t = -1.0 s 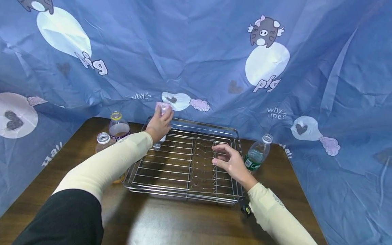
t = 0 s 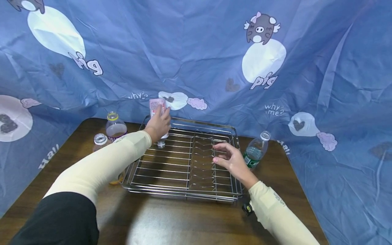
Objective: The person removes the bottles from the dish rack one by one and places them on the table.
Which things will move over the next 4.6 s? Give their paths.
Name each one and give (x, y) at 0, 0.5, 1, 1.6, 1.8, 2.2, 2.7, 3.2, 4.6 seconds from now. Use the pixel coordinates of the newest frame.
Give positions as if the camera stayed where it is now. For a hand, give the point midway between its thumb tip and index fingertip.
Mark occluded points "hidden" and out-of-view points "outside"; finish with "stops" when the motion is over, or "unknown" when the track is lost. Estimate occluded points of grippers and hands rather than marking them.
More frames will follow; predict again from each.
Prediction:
clear plastic bottle with pink and white label: (159, 122) (162, 122) (164, 118) (170, 122) (174, 124) (178, 127) (185, 130) (189, 131) (192, 135)
left hand: (166, 127) (169, 125) (168, 121) (175, 126) (177, 127) (179, 129) (185, 132) (188, 133) (193, 134)
right hand: (211, 151) (207, 149) (204, 148) (203, 148) (201, 148) (202, 148) (201, 146) (201, 145) (199, 144)

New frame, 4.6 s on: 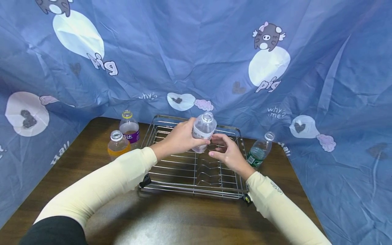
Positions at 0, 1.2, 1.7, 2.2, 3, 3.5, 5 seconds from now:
clear plastic bottle with pink and white label: (202, 134) (203, 135) (203, 136) (204, 138) (205, 141) (206, 142) (213, 140)
left hand: (203, 133) (204, 131) (203, 131) (204, 132) (205, 135) (205, 137) (190, 150)

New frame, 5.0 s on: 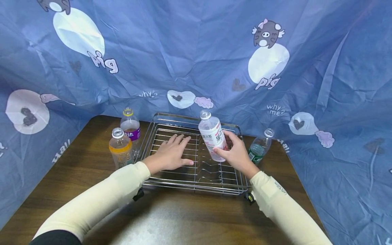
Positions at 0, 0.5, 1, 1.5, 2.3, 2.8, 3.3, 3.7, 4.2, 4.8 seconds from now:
clear plastic bottle with pink and white label: (213, 137) (219, 135) (225, 134) (235, 133) (248, 136) (258, 142) (270, 147) (271, 151) (269, 155) (264, 160)
left hand: (191, 148) (188, 148) (184, 147) (182, 144) unknown
right hand: (214, 139) (219, 137) (224, 136) (232, 137) (244, 141) (253, 146) (264, 150) (264, 154) (262, 158) (258, 162)

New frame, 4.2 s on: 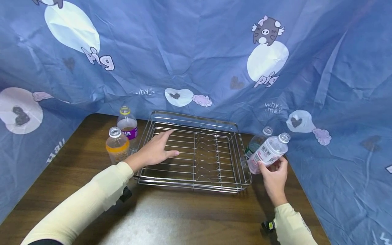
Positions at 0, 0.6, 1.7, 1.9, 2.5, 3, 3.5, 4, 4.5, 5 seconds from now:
clear plastic bottle with pink and white label: (268, 154) (263, 159) (257, 164) stops
right hand: (261, 156) (256, 161) (253, 166) (253, 166) (258, 161) (263, 155) (265, 149) (263, 145) (261, 141) (260, 137)

